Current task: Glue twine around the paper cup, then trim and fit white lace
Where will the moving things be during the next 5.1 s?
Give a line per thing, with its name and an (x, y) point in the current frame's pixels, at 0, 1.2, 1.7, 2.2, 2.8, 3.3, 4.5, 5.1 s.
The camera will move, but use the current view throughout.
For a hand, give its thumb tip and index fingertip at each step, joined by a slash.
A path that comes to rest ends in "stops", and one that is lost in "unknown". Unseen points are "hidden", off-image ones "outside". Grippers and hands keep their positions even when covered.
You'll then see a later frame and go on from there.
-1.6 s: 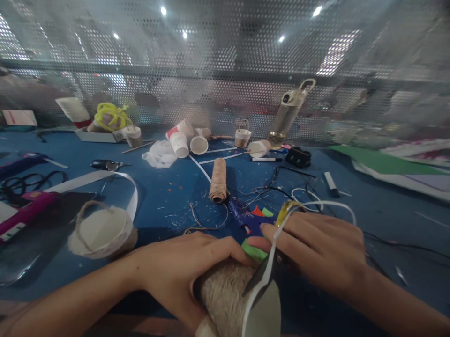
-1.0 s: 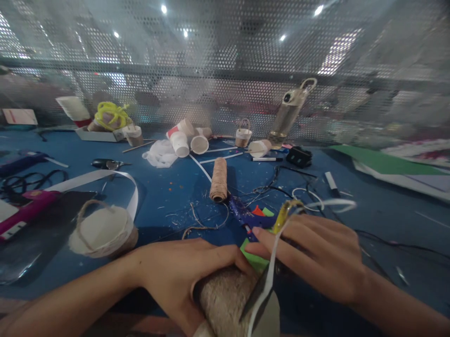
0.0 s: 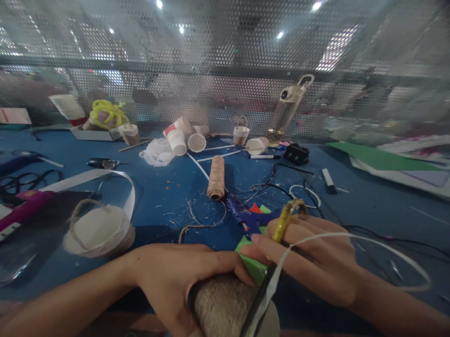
twine-wrapped paper cup: (231, 309) (231, 311) (230, 314) (235, 291) (236, 296) (235, 299) (236, 299) (235, 266)
scissors with red and yellow handles: (271, 274) (270, 281) (271, 281) (274, 244) (272, 251) (272, 260) (298, 249) (303, 210)
long white paper strip: (341, 235) (345, 239) (326, 273) (336, 235) (345, 268) (343, 293) (296, 300) (273, 297)
left hand: outside/(255, 299) outside/(254, 303) outside/(249, 305) outside/(250, 253) outside/(243, 266) outside/(248, 274) outside/(248, 276) (231, 271)/(250, 232)
right hand: (262, 249)/(248, 241) (259, 250)/(255, 243) (254, 250)/(254, 242) (257, 230)/(261, 219) (252, 238)/(261, 229) (253, 243)/(258, 235) (264, 230)/(264, 230) (269, 203)/(270, 194)

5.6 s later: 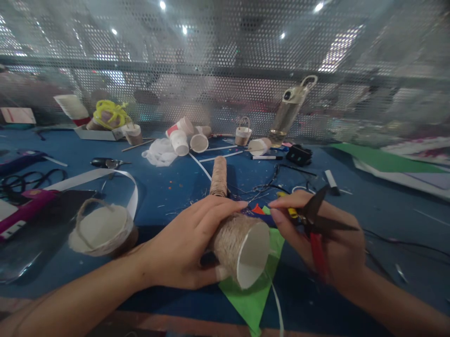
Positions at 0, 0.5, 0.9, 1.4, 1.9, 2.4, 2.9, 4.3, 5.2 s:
twine-wrapped paper cup: (239, 248) (229, 220) (228, 218) (225, 215) (224, 212) (244, 269) (245, 296) (247, 301) (247, 300)
scissors with red and yellow handles: (308, 219) (279, 233) (264, 232) (258, 229) (258, 232) (273, 236) (277, 255) (276, 260) (265, 247)
left hand: (231, 272)/(250, 208) (237, 252)/(230, 196) (241, 253)/(232, 199) (232, 242)/(222, 192) (230, 239)/(218, 188) (238, 321)/(260, 234) outside/(260, 270) outside/(262, 280) outside/(257, 275)
right hand: (274, 212)/(274, 209) (265, 227)/(259, 220) (278, 229)/(255, 224) (267, 225)/(252, 221) (267, 224)/(255, 221) (276, 217)/(258, 212) (270, 228)/(260, 223) (269, 229)/(255, 224) (260, 219)/(249, 217)

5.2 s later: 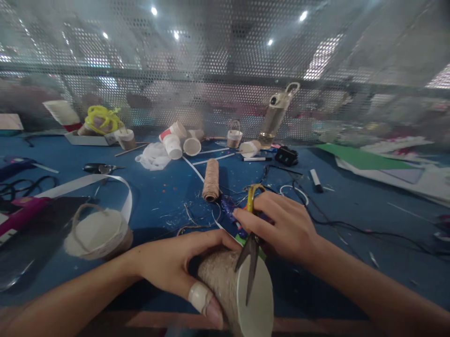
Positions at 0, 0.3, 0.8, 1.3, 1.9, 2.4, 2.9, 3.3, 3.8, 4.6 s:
twine-wrapped paper cup: (234, 288) (230, 282) (231, 285) (232, 288) (232, 291) (232, 291) (232, 291) (231, 291) (230, 293) (229, 296)
scissors with red and yellow handles: (252, 242) (246, 233) (247, 240) (248, 246) (250, 249) (250, 251) (251, 252) (252, 251) (254, 253) (252, 256)
left hand: outside/(243, 267) outside/(236, 259) outside/(238, 264) outside/(238, 268) outside/(239, 273) outside/(241, 277) outside/(240, 280) outside/(243, 275) outside/(243, 281) outside/(242, 288)
right hand: (247, 216)/(238, 215) (245, 205)/(234, 207) (241, 208)/(233, 211) (235, 215)/(236, 215) (236, 219)/(241, 216) (237, 219)/(237, 214) (237, 220)/(239, 217) (238, 221)/(242, 219) (238, 222)/(244, 219) (236, 225)/(242, 221)

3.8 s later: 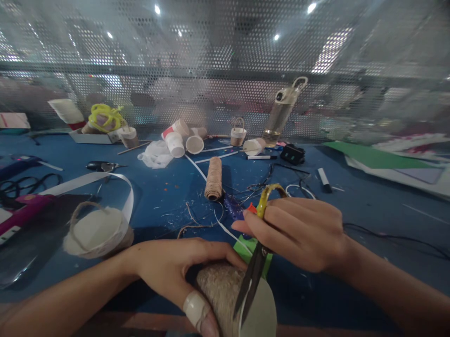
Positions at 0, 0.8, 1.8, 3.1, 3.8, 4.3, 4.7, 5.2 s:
twine-wrapped paper cup: (233, 300) (232, 302) (231, 306) (226, 293) (228, 296) (229, 295) (229, 294) (228, 262)
scissors with red and yellow handles: (259, 256) (256, 259) (255, 269) (259, 250) (260, 254) (259, 257) (258, 255) (268, 228)
left hand: outside/(247, 286) outside/(246, 294) outside/(246, 295) (205, 335)/(241, 264) outside/(241, 276) outside/(242, 277) outside/(241, 274) (202, 330)/(235, 240)
right hand: (241, 223)/(248, 220) (240, 226)/(246, 222) (238, 232)/(242, 229) (240, 226)/(249, 217) (243, 230)/(248, 219) (241, 233)/(245, 221) (243, 228)/(247, 219) (252, 210)/(252, 204)

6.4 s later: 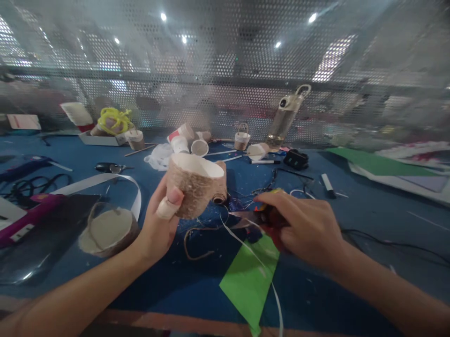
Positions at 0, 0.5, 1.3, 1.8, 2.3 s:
twine-wrapped paper cup: (194, 185) (215, 202) stops
scissors with red and yellow handles: (259, 217) (223, 254) (221, 242) stops
left hand: (180, 186)/(196, 168) (205, 209)/(210, 192) (214, 212)/(218, 193) (212, 210)/(218, 194) (212, 209)/(217, 196)
right hand: (264, 211)/(254, 204) (233, 245)/(218, 237) (300, 150)/(301, 146) (297, 165)/(297, 160) (293, 164)/(292, 159)

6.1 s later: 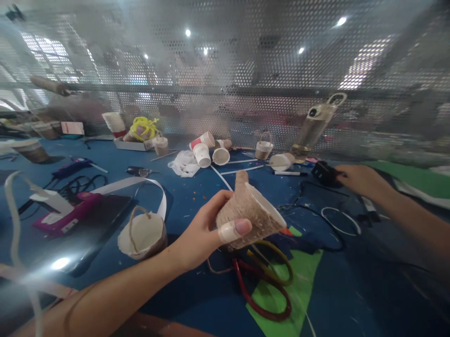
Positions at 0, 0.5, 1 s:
right hand: (328, 177)/(328, 171) (339, 172)/(341, 168) (372, 218)/(352, 215)

